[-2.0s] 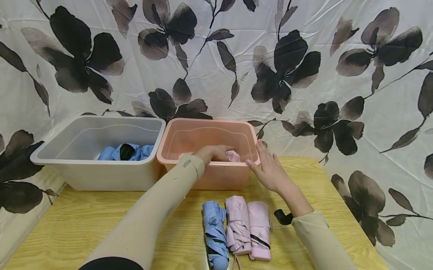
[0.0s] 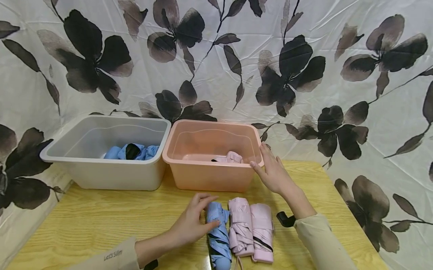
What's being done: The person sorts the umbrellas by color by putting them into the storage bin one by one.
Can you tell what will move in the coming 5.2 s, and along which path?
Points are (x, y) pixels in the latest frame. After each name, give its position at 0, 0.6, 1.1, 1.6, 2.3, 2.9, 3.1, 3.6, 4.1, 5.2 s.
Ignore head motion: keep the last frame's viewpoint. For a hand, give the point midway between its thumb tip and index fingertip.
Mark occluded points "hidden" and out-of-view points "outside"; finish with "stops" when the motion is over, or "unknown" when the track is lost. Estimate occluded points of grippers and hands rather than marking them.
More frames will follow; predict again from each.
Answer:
folded blue umbrella: (219, 235) (217, 234) (217, 235) (214, 235) (207, 222) (173, 178) (151, 156) (115, 129) (99, 132) hidden
left hand: (214, 208) (219, 217) (222, 220) (216, 218) (207, 201) (166, 159) (143, 140) (106, 114) (95, 119) unknown

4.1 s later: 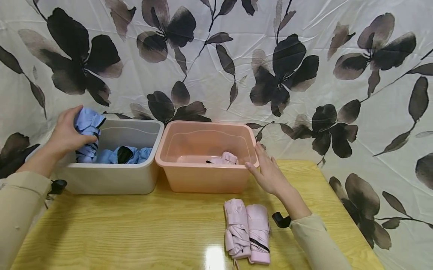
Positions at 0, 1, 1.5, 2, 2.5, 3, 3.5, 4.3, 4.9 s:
folded blue umbrella: (88, 136) hidden hidden (92, 155) stops
right hand: (244, 153) (245, 152) (244, 152) (244, 152) (247, 153) (255, 175) (253, 200) (245, 208) (246, 213)

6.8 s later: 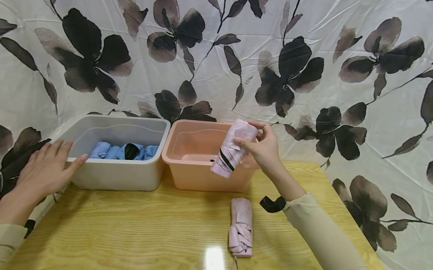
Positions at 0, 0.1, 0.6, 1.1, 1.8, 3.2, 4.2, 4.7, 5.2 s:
folded pink umbrella with black stripe: (233, 148) (228, 140) (208, 131) (196, 141) (193, 149) (198, 157) stops
right hand: (235, 132) (230, 126) (208, 118) (194, 127) (186, 140) (181, 149) (199, 137) (229, 148) (249, 175)

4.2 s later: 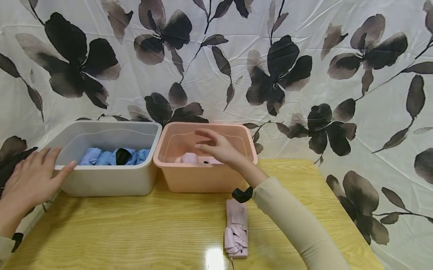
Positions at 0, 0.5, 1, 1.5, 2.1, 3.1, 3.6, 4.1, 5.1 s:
folded pink umbrella: (236, 228) (236, 228) (236, 228) (236, 228) (234, 227) (234, 219) (231, 201) (226, 168) (212, 131)
right hand: (190, 139) (220, 149) (241, 175) (235, 201) (224, 205) (226, 200) (227, 185) (227, 154) (211, 118)

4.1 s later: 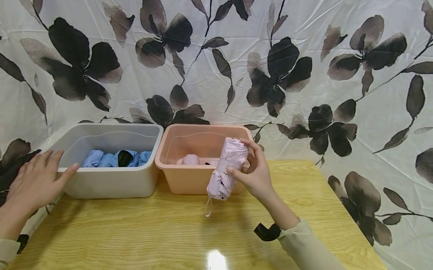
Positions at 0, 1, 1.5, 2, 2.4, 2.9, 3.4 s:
folded pink umbrella: (227, 169) (212, 132) (210, 142) (208, 149) (207, 151) (205, 154) hidden
right hand: (228, 155) (212, 120) (206, 131) (202, 142) (200, 146) (199, 151) unknown

